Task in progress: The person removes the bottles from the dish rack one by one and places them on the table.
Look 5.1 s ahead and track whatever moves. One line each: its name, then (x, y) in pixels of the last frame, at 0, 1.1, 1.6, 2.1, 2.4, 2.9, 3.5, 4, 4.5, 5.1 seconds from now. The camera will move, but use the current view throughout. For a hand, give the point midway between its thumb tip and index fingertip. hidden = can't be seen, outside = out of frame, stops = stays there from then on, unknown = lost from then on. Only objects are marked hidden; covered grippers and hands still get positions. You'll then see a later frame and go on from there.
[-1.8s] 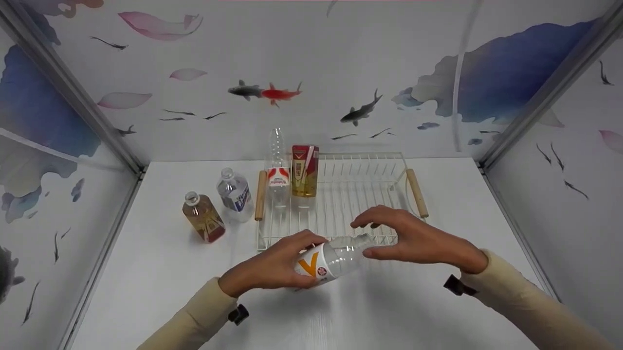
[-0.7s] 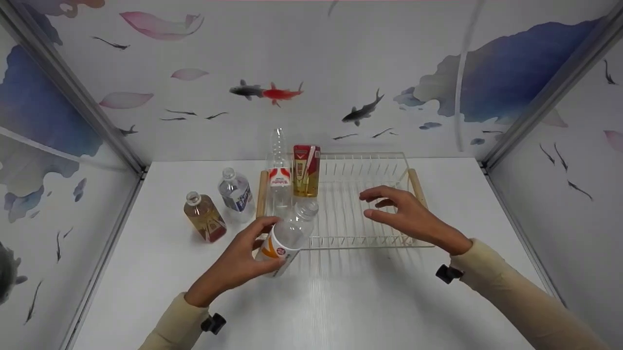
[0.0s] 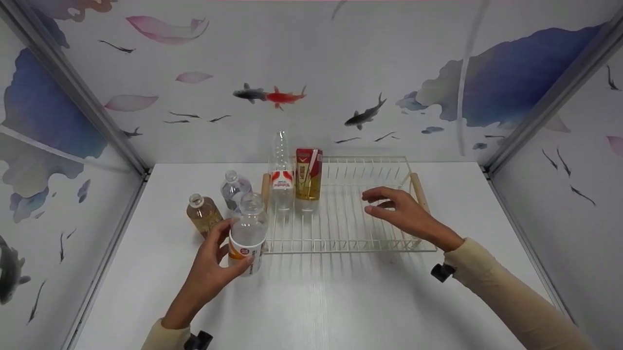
clear bottle with white and orange label: (247, 236) (235, 238) (237, 237) (240, 234) (240, 234) (240, 234) (235, 233) (229, 237) (225, 242) (223, 242)
left hand: (253, 238) (244, 241) (244, 238) (247, 238) (247, 236) (248, 234) (243, 234) (236, 238) (230, 243) (229, 261)

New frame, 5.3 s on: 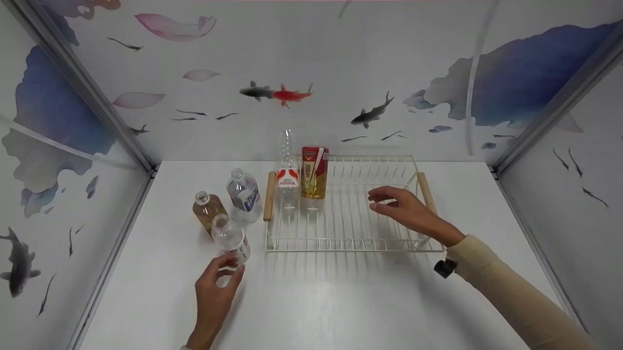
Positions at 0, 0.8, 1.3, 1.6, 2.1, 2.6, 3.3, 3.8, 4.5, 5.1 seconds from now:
bottle with red and gold label: (314, 177) (314, 177) (314, 177) (314, 177) (314, 177) (314, 177) (314, 177) (314, 176) (319, 169) (335, 166)
left hand: (247, 261) (276, 245) (282, 236) (284, 232) stops
right hand: (374, 201) (370, 198) (361, 191) (354, 187) (345, 186) (335, 185) (327, 179) (322, 178) (326, 170) (342, 169)

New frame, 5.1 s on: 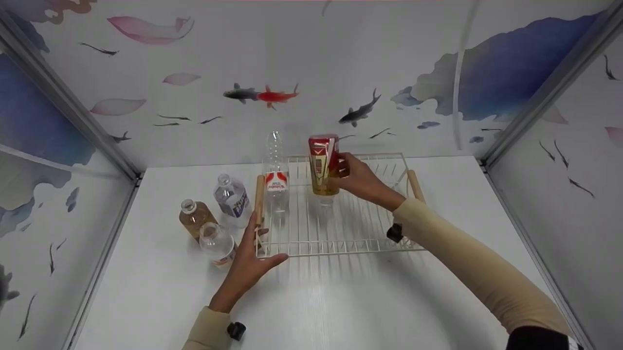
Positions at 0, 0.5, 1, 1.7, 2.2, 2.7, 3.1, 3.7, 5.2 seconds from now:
bottle with red and gold label: (324, 168) (341, 173) (357, 180) (367, 190) (368, 196) (365, 201) (363, 205) (358, 215) (346, 244)
left hand: (277, 233) (276, 233) (275, 233) (276, 233) (275, 233) (274, 231) (277, 232) (282, 233) (318, 240)
right hand: (331, 170) (349, 175) (365, 182) (377, 193) (378, 199) (376, 205) (375, 209) (370, 219) (357, 247)

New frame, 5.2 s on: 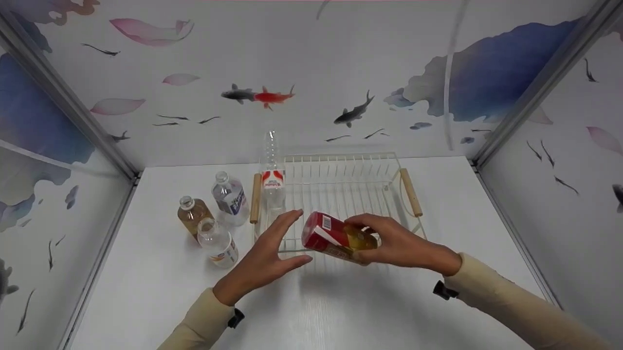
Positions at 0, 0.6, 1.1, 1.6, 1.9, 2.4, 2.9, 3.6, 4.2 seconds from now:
bottle with red and gold label: (340, 238) (338, 247) (334, 254) (336, 258) (337, 261) (342, 268) (344, 270) (346, 276) (349, 275)
left hand: (313, 235) (321, 241) (327, 252) (333, 260) (336, 266) (345, 273) (347, 277) (350, 282) (355, 277)
right hand: (351, 242) (349, 250) (344, 255) (346, 259) (347, 263) (348, 272) (351, 247) (361, 213) (365, 209)

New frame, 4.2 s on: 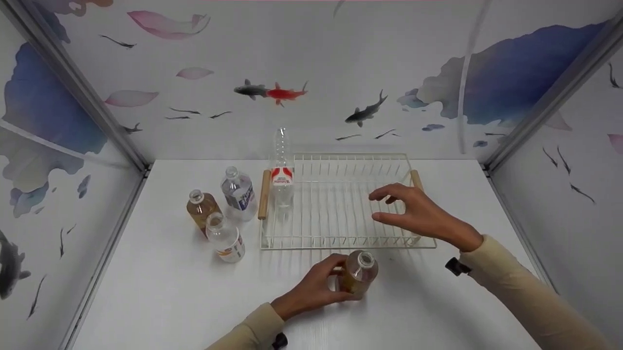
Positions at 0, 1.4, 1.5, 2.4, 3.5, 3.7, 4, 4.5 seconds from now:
left hand: (362, 278) (340, 271) (336, 271) (306, 271) (288, 233) (288, 229) stops
right hand: (375, 210) (374, 206) (373, 206) (366, 200) (338, 193) (333, 193) (325, 188) (314, 186)

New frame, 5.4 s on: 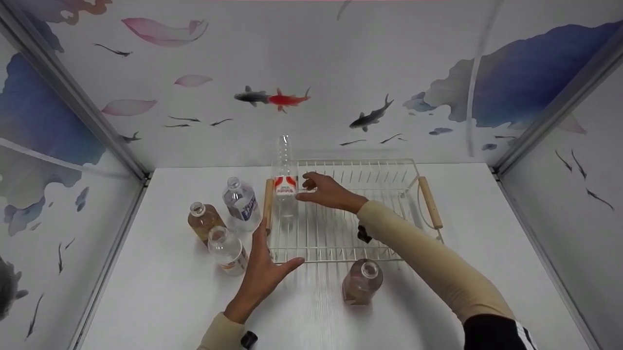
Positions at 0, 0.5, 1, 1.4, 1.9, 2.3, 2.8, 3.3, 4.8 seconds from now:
clear bottle with red and white label: (285, 178) (285, 178) (290, 170) (306, 162) (329, 161) (342, 167) (353, 177) (360, 190) (339, 217)
right hand: (303, 188) (294, 187) (299, 179) (315, 172) (337, 172) (349, 178) (362, 187) (369, 199) (364, 217)

